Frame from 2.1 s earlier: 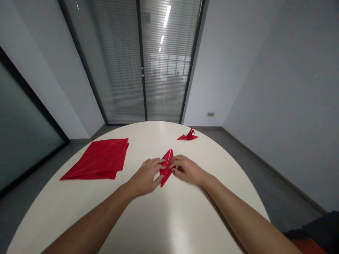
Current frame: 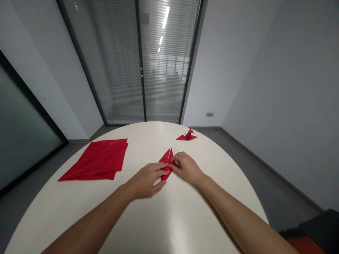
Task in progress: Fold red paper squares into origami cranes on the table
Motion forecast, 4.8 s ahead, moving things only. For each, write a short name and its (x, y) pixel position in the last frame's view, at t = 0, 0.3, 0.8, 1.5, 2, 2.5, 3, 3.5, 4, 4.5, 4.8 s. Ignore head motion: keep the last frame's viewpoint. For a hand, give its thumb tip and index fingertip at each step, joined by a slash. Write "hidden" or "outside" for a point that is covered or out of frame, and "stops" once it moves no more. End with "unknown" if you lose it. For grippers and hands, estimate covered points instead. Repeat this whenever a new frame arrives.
left hand: (164, 182)/(171, 172) (163, 184)/(170, 173) (163, 178)/(168, 171) (160, 170)/(163, 169) (158, 168)/(161, 169) (158, 166)/(161, 168) (160, 169)/(163, 167) (156, 164)/(159, 164) (156, 163)/(159, 162) (156, 163)/(154, 169) (156, 164)/(153, 170)
right hand: (171, 165)/(171, 164) (173, 162)/(172, 163) (171, 166)/(170, 167) (169, 169)/(164, 168) (169, 167)/(165, 168) (171, 167)/(164, 163) (170, 167)/(163, 166) (170, 167)/(165, 164) (170, 166)/(166, 157) (170, 164)/(169, 164) (167, 167)/(164, 159)

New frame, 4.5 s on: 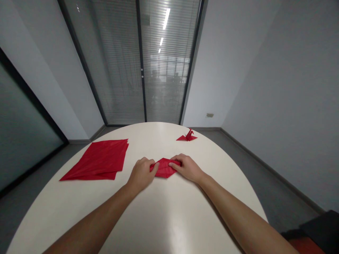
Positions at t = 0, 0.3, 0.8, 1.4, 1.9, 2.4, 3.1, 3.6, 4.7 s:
partly folded red origami paper: (164, 168) (163, 168) (164, 163) (164, 162) (165, 160) (163, 158) (163, 159) (163, 163) (160, 164)
left hand: (156, 163)/(155, 170) (156, 165)/(154, 170) (160, 169)/(163, 166) (157, 166)/(159, 168) (160, 169)/(164, 169) (161, 171)/(165, 165) (163, 172)/(165, 170) (161, 172)/(167, 168) (162, 172)/(166, 170)
right hand: (170, 164)/(169, 164) (167, 167)/(164, 159) (170, 165)/(164, 160) (170, 164)/(167, 166) (173, 161)/(170, 162) (169, 167)/(165, 165) (167, 170)/(165, 160) (166, 171)/(167, 166) (168, 176)/(161, 168)

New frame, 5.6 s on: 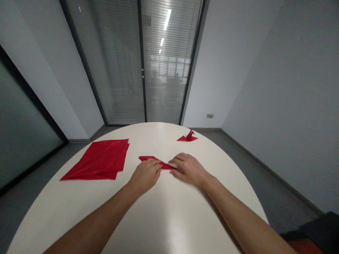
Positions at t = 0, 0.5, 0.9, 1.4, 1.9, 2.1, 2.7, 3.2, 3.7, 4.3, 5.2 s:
left hand: (160, 168)/(163, 167) (159, 166)/(162, 167) (158, 165)/(160, 166) (160, 169)/(164, 168) (162, 170)/(168, 167) (162, 175)/(168, 164) (163, 172)/(168, 164) (162, 171)/(166, 169) (160, 167)/(165, 168) (162, 167)/(164, 169) (159, 166)/(163, 164)
right hand: (172, 171)/(169, 165) (172, 169)/(167, 168) (173, 170)/(163, 168) (174, 168)/(167, 169) (172, 170)/(168, 170) (168, 175)/(164, 164) (170, 171)/(166, 168) (171, 168)/(171, 169) (171, 167)/(167, 166) (171, 167)/(167, 168) (171, 166)/(165, 164)

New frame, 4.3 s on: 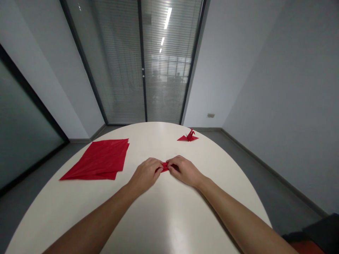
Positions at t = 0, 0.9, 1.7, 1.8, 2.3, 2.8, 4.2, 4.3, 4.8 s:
left hand: (162, 168)/(164, 170) (159, 166)/(163, 165) (160, 167)/(163, 166) (159, 166)/(162, 166) (155, 163)/(157, 163) (157, 164)/(159, 166) (157, 164)/(162, 164) (158, 165)/(163, 165) (162, 167)/(164, 165)
right hand: (171, 167)/(167, 169) (171, 167)/(165, 165) (172, 167)/(168, 166) (172, 168)/(167, 166) (173, 166)/(168, 163) (173, 166)/(169, 162) (171, 167)/(168, 159) (170, 170)/(166, 163) (169, 170)/(167, 170)

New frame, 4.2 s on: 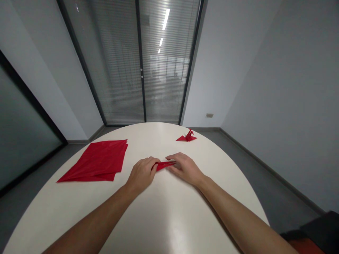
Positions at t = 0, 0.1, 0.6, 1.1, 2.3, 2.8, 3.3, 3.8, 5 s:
partly folded red origami paper: (161, 166) (162, 166) (161, 167) (162, 167) (163, 166) (161, 163) (161, 162) (167, 172) (165, 171)
left hand: (155, 164)/(160, 164) (156, 166)/(161, 165) (160, 167)/(162, 165) (158, 169)/(162, 170) (159, 171)/(166, 170) (162, 174)/(165, 166) (162, 175)/(163, 165) (163, 180)/(169, 178) (162, 175)/(162, 171)
right hand: (169, 167)/(166, 159) (168, 170)/(164, 163) (167, 171)/(165, 170) (168, 171)/(167, 170) (179, 169)/(172, 171) (173, 172)/(166, 169) (178, 165)/(176, 166) (173, 170)/(170, 173) (169, 169)/(166, 165)

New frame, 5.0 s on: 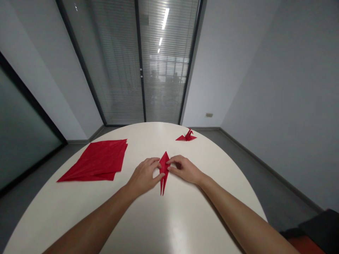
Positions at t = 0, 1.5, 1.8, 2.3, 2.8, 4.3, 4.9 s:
partly folded red origami paper: (164, 170) (164, 173) (164, 173) (165, 173) (165, 175) (166, 181) (166, 166)
left hand: (162, 174)/(161, 170) (156, 171)/(163, 174) (160, 170)/(163, 169) (160, 171)/(161, 170) (160, 169)/(161, 160) (158, 164)/(158, 155) (165, 171)/(164, 158)
right hand: (169, 168)/(166, 164) (173, 174)/(165, 174) (168, 173)/(166, 171) (168, 170)/(166, 160) (168, 173)/(166, 159) (168, 183)/(164, 176) (168, 166)/(170, 149)

